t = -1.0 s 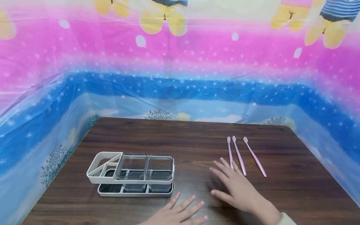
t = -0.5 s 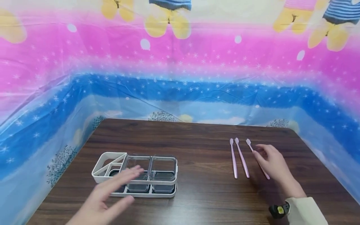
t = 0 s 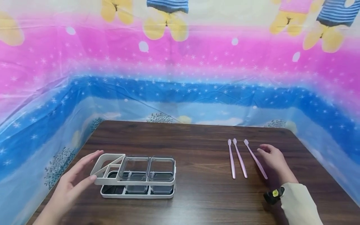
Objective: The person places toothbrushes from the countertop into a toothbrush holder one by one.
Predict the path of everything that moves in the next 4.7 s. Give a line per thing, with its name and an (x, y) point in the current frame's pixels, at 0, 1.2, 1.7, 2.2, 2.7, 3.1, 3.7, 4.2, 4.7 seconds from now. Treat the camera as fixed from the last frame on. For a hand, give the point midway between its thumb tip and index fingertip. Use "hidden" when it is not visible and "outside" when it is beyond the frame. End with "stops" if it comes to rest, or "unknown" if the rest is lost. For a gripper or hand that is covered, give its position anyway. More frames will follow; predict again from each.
pink toothbrush: (255, 159) (255, 159) (255, 159) (256, 159) (256, 158) (254, 148) (239, 132) (220, 126) (198, 125)
right hand: (252, 146) (245, 148) (245, 149) (245, 150) (246, 148) (243, 139) (229, 122) (212, 116) (190, 114)

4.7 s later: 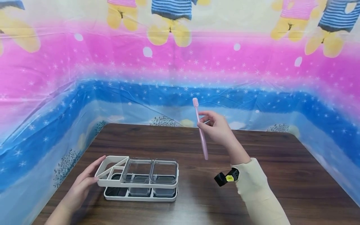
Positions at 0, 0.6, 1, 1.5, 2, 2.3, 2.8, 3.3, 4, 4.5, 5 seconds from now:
pink toothbrush: (201, 129) (166, 127) (140, 127) (120, 140) (115, 152) (115, 157) (115, 164) (115, 168) stops
right hand: (193, 118) (160, 117) (136, 118) (118, 131) (115, 142) (114, 147) (113, 155) (113, 158) (113, 159) (112, 159) (141, 143)

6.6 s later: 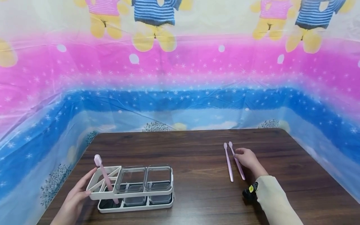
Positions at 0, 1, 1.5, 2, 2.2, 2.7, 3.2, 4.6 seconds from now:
pink toothbrush: (237, 161) (237, 161) (237, 160) (238, 160) (238, 159) (235, 152) (225, 143) (150, 133)
right hand: (229, 151) (227, 152) (228, 153) (229, 152) (230, 151) (227, 144) (217, 134) (148, 123)

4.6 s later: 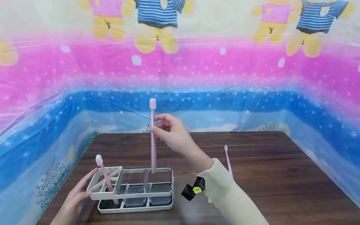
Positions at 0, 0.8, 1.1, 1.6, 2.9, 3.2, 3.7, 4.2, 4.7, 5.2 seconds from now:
pink toothbrush: (153, 136) (129, 148) (124, 152) (117, 164) (114, 179) stops
right hand: (150, 125) (131, 135) (127, 139) (119, 152) (115, 169) (115, 170) (115, 169) (116, 166) (119, 164) (155, 145)

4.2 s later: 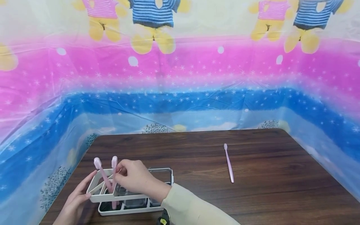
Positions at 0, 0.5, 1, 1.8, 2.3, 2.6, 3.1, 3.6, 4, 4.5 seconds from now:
pink toothbrush: (229, 163) (229, 163) (229, 163) (229, 163) (229, 163) (229, 163) (228, 164) (228, 164) (228, 163) (222, 153)
right hand: (115, 172) (117, 169) (155, 148) (217, 138) (222, 147) (222, 151) (221, 155) (221, 155) (220, 154) (216, 143)

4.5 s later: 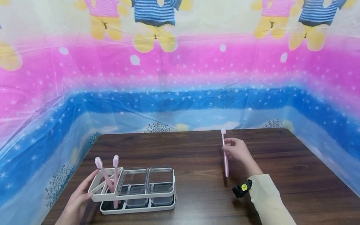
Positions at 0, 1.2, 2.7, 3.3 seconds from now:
pink toothbrush: (225, 153) (139, 143) (107, 185) (110, 187)
right hand: (218, 142) (141, 134) (105, 176) (108, 179)

